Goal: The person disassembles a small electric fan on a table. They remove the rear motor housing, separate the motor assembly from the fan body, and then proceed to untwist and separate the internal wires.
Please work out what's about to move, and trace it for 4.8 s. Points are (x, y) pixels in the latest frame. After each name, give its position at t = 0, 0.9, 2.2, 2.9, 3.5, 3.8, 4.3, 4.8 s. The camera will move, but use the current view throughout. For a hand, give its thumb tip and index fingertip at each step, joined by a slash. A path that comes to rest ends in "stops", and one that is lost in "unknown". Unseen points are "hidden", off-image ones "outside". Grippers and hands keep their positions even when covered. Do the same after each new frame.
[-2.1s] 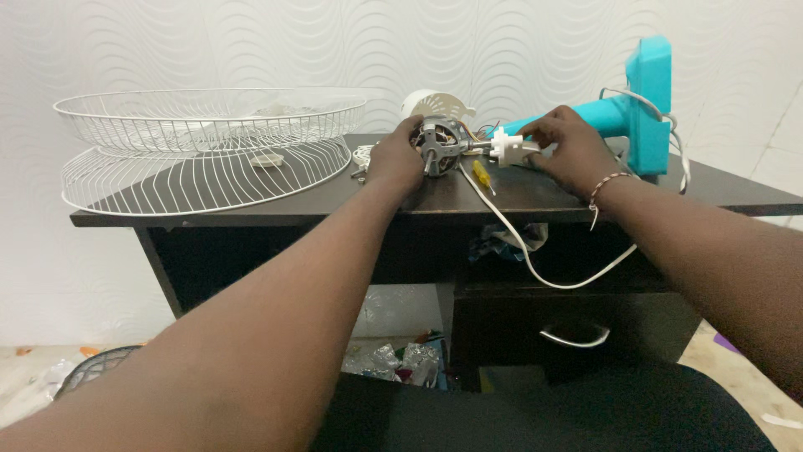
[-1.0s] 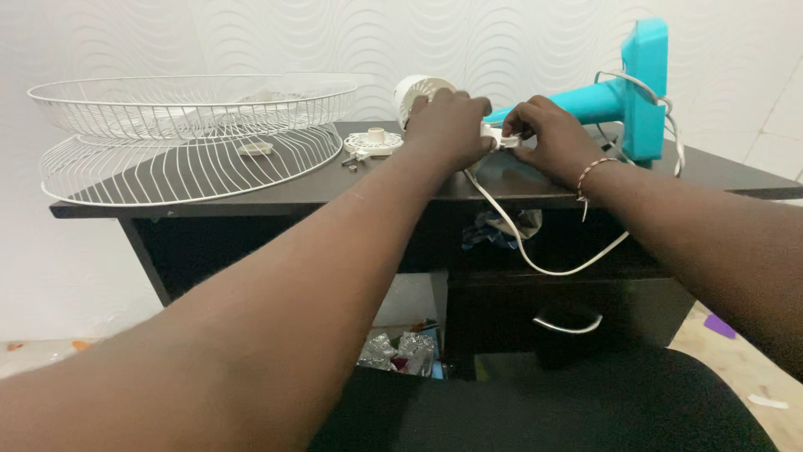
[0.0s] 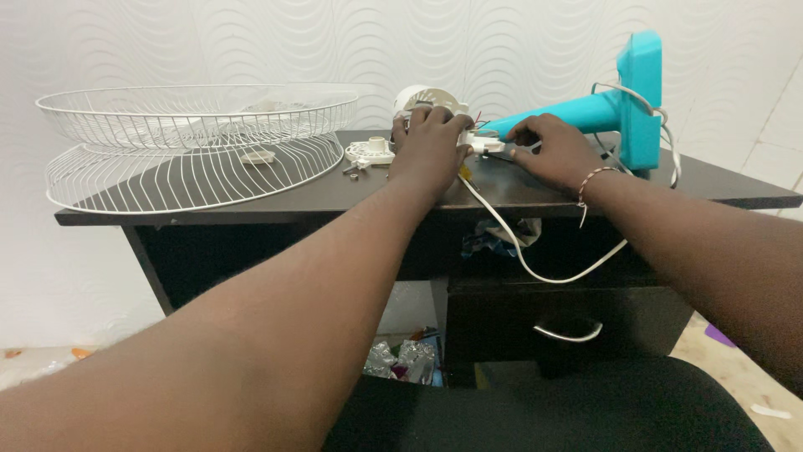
metal fan motor with white bracket: (464, 141) (464, 139) (460, 125) (461, 127) (466, 133) (437, 138) stops
turquoise fan base with neck and cord: (615, 110) (620, 113) (643, 107) (649, 107) (650, 107) (650, 105) (640, 105) (641, 107)
bundle of thin coloured wires: (481, 124) (481, 124) (481, 124) (481, 124) (481, 124) (481, 124) (499, 109) (487, 118)
left hand: (470, 153)/(471, 122) (467, 151)/(468, 125) (461, 149)/(462, 123) (463, 151)/(461, 124) (464, 156)/(460, 123) (477, 133)/(474, 87) (487, 114)/(490, 112) (478, 126)/(461, 123)
right hand: (513, 153)/(513, 140) (542, 151)/(537, 102) (552, 158)/(555, 114) (557, 156)/(560, 117) (564, 147)/(567, 99) (566, 134)/(568, 95) (565, 139)/(566, 96) (563, 146)/(567, 99)

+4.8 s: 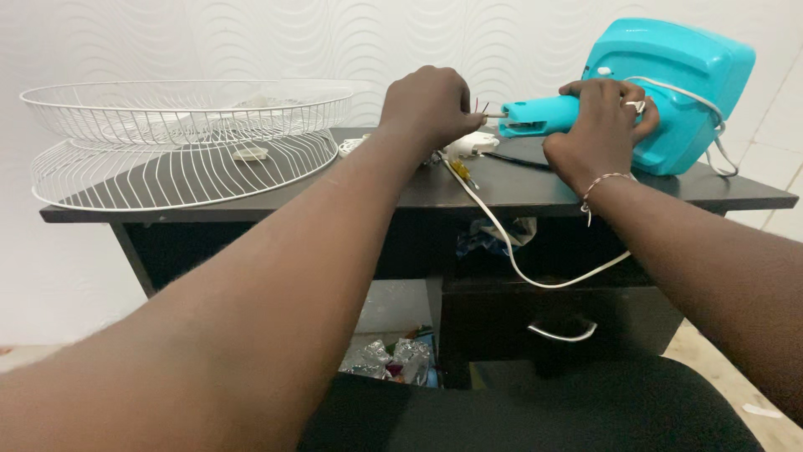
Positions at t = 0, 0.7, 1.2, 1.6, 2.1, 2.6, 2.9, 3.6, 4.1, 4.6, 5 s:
bundle of thin coloured wires: (484, 114) (472, 141) (474, 140) (450, 109) (439, 99) (420, 108) (424, 108) (445, 106) (463, 118) (476, 93) (487, 92)
left hand: (477, 121)/(459, 118) (455, 146)/(444, 143) (452, 138)/(445, 137) (425, 97)/(419, 96) (408, 85)/(423, 104) (406, 124)/(423, 138) (469, 130)/(476, 139) (479, 111)/(477, 109) (485, 120)/(476, 114) (499, 111)/(491, 107) (503, 104)/(495, 98)
right hand: (564, 143)/(569, 94) (575, 146)/(574, 110) (572, 153)/(567, 119) (552, 149)/(561, 99) (530, 139)/(548, 87) (531, 133)/(551, 82) (531, 132)/(553, 83) (540, 143)/(559, 90) (565, 155)/(579, 98) (533, 147)/(528, 105) (522, 133)/(526, 126)

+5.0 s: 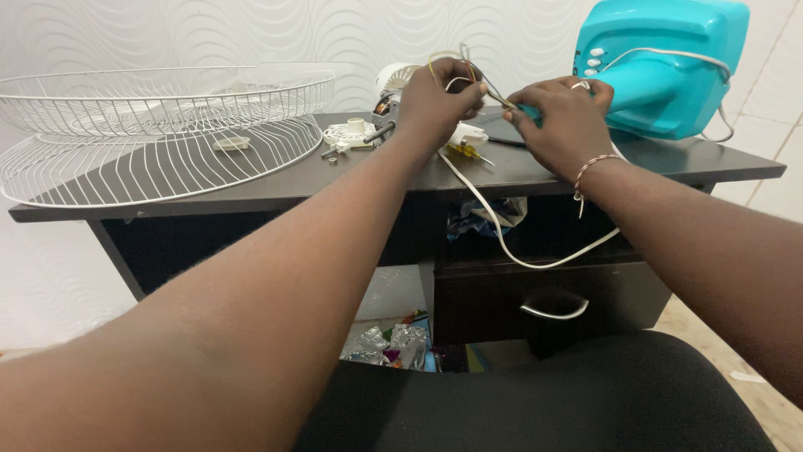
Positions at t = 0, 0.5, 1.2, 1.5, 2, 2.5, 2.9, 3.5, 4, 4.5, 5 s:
bundle of thin coloured wires: (472, 69) (476, 73) (477, 77) (472, 81) (470, 79) (470, 78) (462, 104) stops
left hand: (488, 85)/(480, 79) (465, 128)/(458, 107) (453, 91)/(444, 92) (453, 93)/(448, 89) (446, 91)/(442, 91) (451, 103)/(444, 102) (454, 98)/(444, 96) (456, 102)/(454, 95) stops
right hand: (508, 115)/(512, 108) (505, 115)/(512, 111) (501, 119)/(511, 116) (498, 125)/(508, 117) (488, 112)/(494, 99) (479, 98)/(487, 100) (472, 119)/(482, 119) (458, 111)/(467, 94) (460, 120)/(469, 115) (465, 113)/(467, 110) (461, 113)/(470, 99)

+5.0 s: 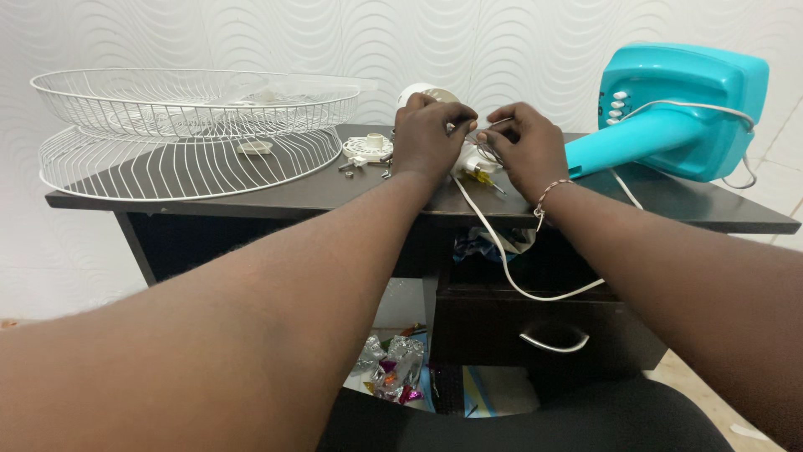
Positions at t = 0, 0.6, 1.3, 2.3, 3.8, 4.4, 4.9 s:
left hand: (474, 124)/(474, 118) (474, 127)/(474, 121) (475, 129)/(473, 123) (475, 127)/(459, 132) (481, 137)/(474, 130) (484, 136)/(481, 129) (478, 132)/(477, 135)

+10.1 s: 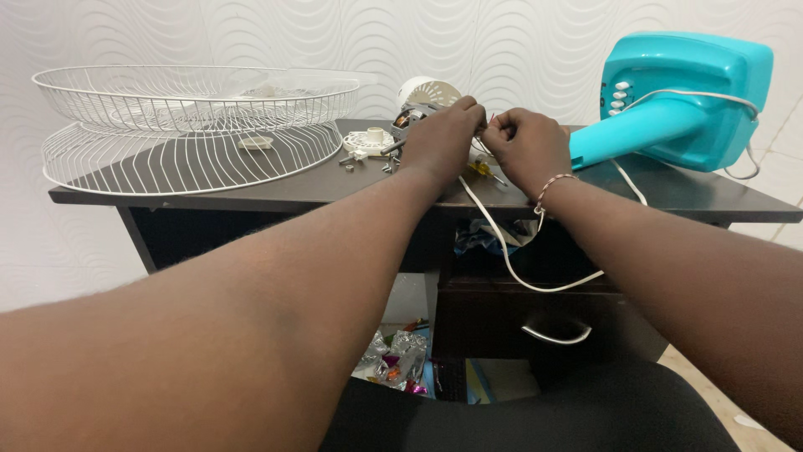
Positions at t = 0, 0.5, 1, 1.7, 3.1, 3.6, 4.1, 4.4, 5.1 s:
left hand: (464, 134)/(477, 129) (467, 127)/(477, 129) (469, 126)/(477, 131) (481, 133)/(480, 133) (481, 137)/(475, 135) stops

